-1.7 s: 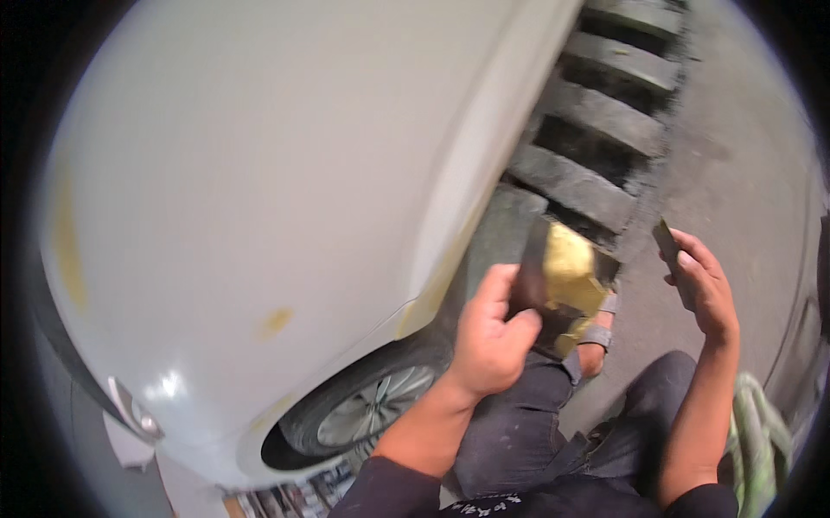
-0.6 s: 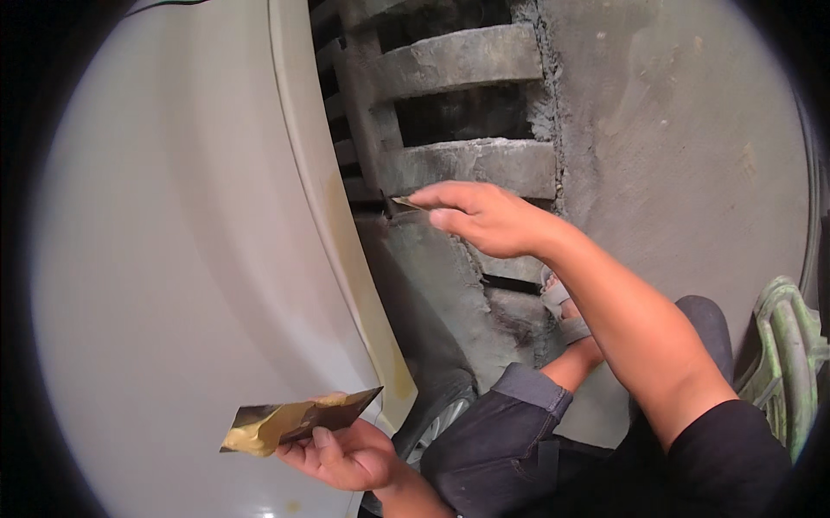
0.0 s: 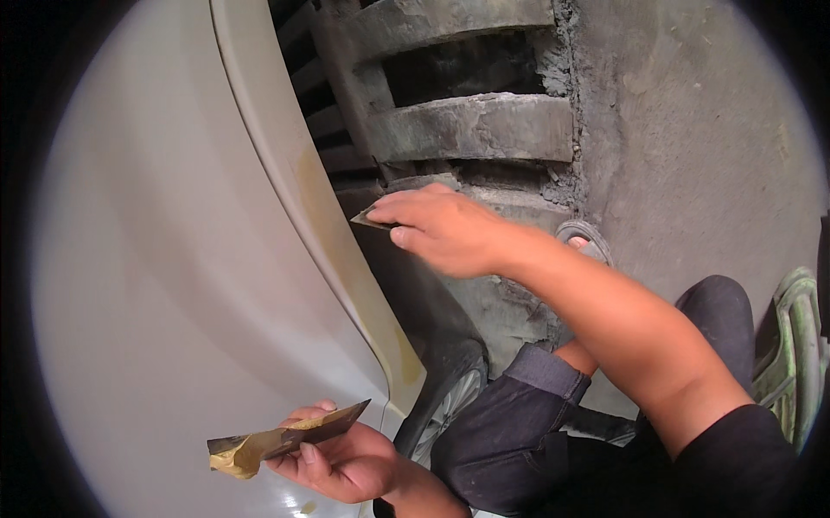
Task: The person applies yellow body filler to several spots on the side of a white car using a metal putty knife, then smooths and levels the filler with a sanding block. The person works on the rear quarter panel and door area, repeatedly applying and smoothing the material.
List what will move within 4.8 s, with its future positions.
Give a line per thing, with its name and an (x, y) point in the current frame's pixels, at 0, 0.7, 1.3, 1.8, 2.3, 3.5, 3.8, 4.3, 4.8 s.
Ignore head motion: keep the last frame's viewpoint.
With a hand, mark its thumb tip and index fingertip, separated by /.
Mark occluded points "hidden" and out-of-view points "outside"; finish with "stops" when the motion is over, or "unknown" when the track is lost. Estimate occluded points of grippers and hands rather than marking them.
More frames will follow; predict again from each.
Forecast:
metal putty blade loaded with yellow filler: (283, 440) (302, 449) (325, 454) (333, 452) (336, 444) (337, 439) stops
flat metal putty spreader: (381, 220) (373, 213) (397, 259) (404, 268) (379, 246) (373, 228) (378, 268) (367, 237) (371, 210)
left hand: (303, 450)/(255, 426) (320, 459)/(274, 434) (343, 468)/(295, 447) (345, 466)/(308, 447) (348, 461)/(309, 438) (347, 457)/(313, 433) stops
right hand: (399, 234)/(377, 216) (384, 246)/(355, 228) (420, 282)/(392, 263) (425, 285)/(400, 265) (397, 266)/(373, 247) (391, 265)/(365, 242) (386, 302)/(360, 283) (379, 267)/(352, 246) (379, 237)/(351, 222)

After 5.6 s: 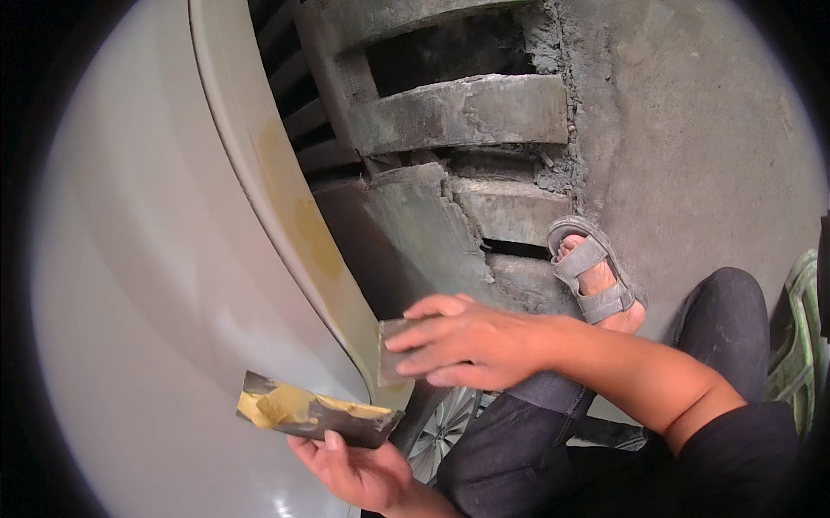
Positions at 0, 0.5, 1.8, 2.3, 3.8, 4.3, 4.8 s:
metal putty blade loaded with yellow filler: (316, 413) (309, 421) (313, 432) (316, 432) (324, 422) (300, 439) (300, 401)
flat metal putty spreader: (415, 351) (367, 273) (370, 317) (339, 266) (424, 350) (403, 277) (330, 139)
left hand: (326, 440)/(290, 405) (323, 446)/(286, 414) (325, 454)/(292, 423) (326, 453)/(292, 423) (343, 449)/(301, 428) (329, 458)/(283, 441) (322, 430)/(278, 405)
right hand: (434, 372)/(399, 357) (369, 286)/(353, 262) (370, 335)/(352, 304) (348, 294)/(329, 262) (446, 395)/(412, 374) (438, 307)/(401, 278) (348, 147)/(327, 131)

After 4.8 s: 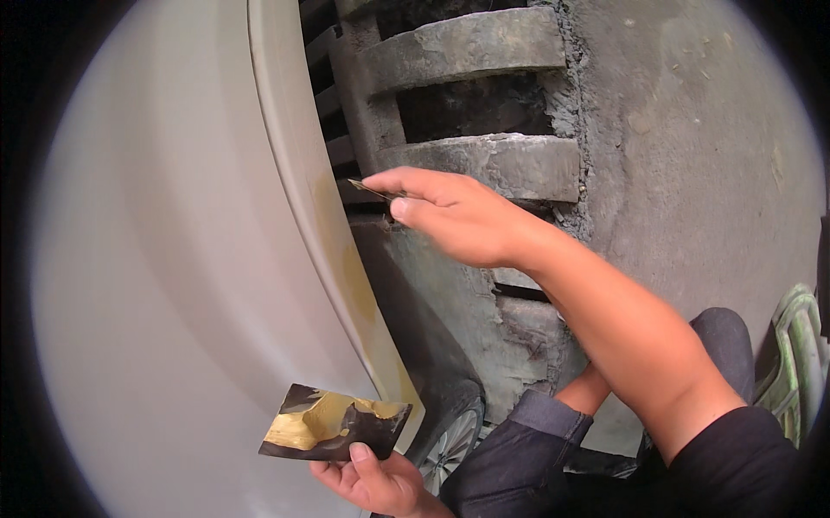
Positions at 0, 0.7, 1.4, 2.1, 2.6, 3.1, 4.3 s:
metal putty blade loaded with yellow filler: (335, 423) (335, 424) (340, 424) (352, 415) (341, 432) (341, 424) (341, 425)
flat metal putty spreader: (380, 194) (353, 213) (355, 197) (370, 265) (386, 202) (369, 200) (371, 202)
left hand: (356, 450)/(312, 426) (354, 452)/(310, 425) (359, 451)/(315, 426) (366, 446)/(327, 409) (356, 458)/(314, 427) (358, 449)/(315, 417) (359, 451)/(317, 421)
right hand: (399, 206)/(374, 184) (361, 250)/(331, 224) (366, 235)/(336, 210) (395, 316)/(356, 288) (412, 231)/(368, 227) (382, 235)/(340, 239) (367, 243)/(338, 223)

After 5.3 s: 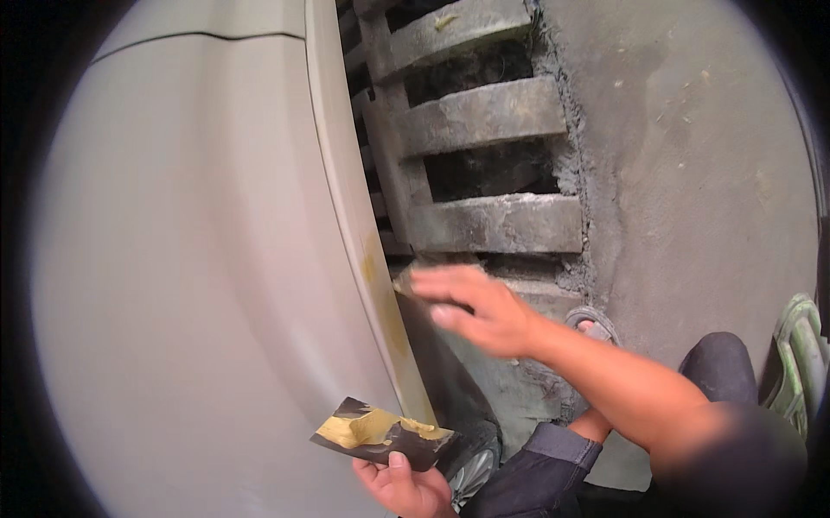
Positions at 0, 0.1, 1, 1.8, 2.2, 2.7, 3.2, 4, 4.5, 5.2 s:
metal putty blade loaded with yellow filler: (383, 435) (387, 432) (384, 444) (366, 476) (345, 471) (584, 217) (558, 289) (382, 19) (363, 47) (457, 101)
flat metal putty spreader: (427, 287) (443, 337) (558, 341) (518, 430) (597, 408) hidden hidden outside outside (346, 0)
left hand: (397, 455)/(361, 429) (400, 454)/(366, 425) (401, 472)/(362, 440) (405, 505)/(344, 475) (388, 498)/(322, 474) (567, 247)/(552, 202) (551, 307)/(538, 285) (362, 50)/(350, 37) (340, 77)/(329, 63) (408, 129)/(412, 110)
right hand: (436, 318)/(416, 288) (464, 370)/(438, 344) (564, 372)/(550, 341) (541, 461)/(498, 467) (607, 437)/(583, 416) unknown

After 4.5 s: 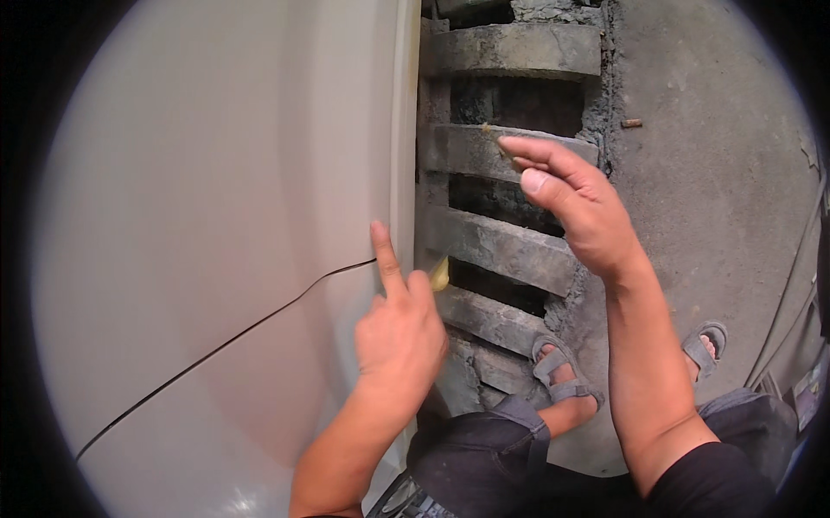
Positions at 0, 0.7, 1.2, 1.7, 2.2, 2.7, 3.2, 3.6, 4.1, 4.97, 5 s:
metal putty blade loaded with yellow filler: (438, 278) (484, 387) (481, 378) (484, 377) (484, 377) (485, 377) (382, 347) (330, 388) (332, 378) stops
flat metal putty spreader: (519, 159) (432, 202) (427, 201) (429, 203) (428, 202) (427, 203) (439, 245) (448, 241) (424, 240) (429, 210) (428, 209)
left hand: (417, 311)/(411, 299) (454, 398)/(459, 376) (450, 387)/(453, 368) (451, 386)/(454, 365) (452, 386)/(456, 364) (452, 385)/(456, 365) (387, 385)/(363, 346) (343, 409)/(296, 380) (347, 399)/(305, 369) stops
right hand: (527, 181)/(506, 152) (445, 231)/(403, 232) (442, 229)/(398, 235) (446, 231)/(398, 234) (441, 234)/(396, 233) (440, 234)/(395, 235) (459, 296)/(428, 265) (465, 286)/(435, 265) (425, 273)/(388, 257) (435, 245)/(397, 243) (435, 244)/(398, 243)

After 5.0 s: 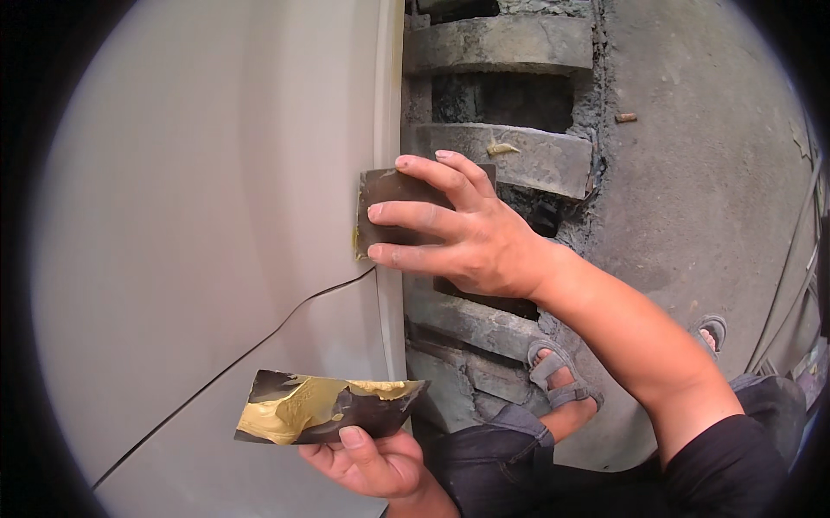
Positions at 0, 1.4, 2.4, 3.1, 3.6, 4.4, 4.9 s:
flat metal putty spreader: (419, 215) (422, 234) (415, 230) (429, 184) (416, 150) (390, 147) (372, 145)
right hand: (428, 254)/(387, 255) (432, 275)/(396, 254) (422, 276)/(394, 250) (436, 225)/(410, 185) (364, 192)/(437, 110) unknown

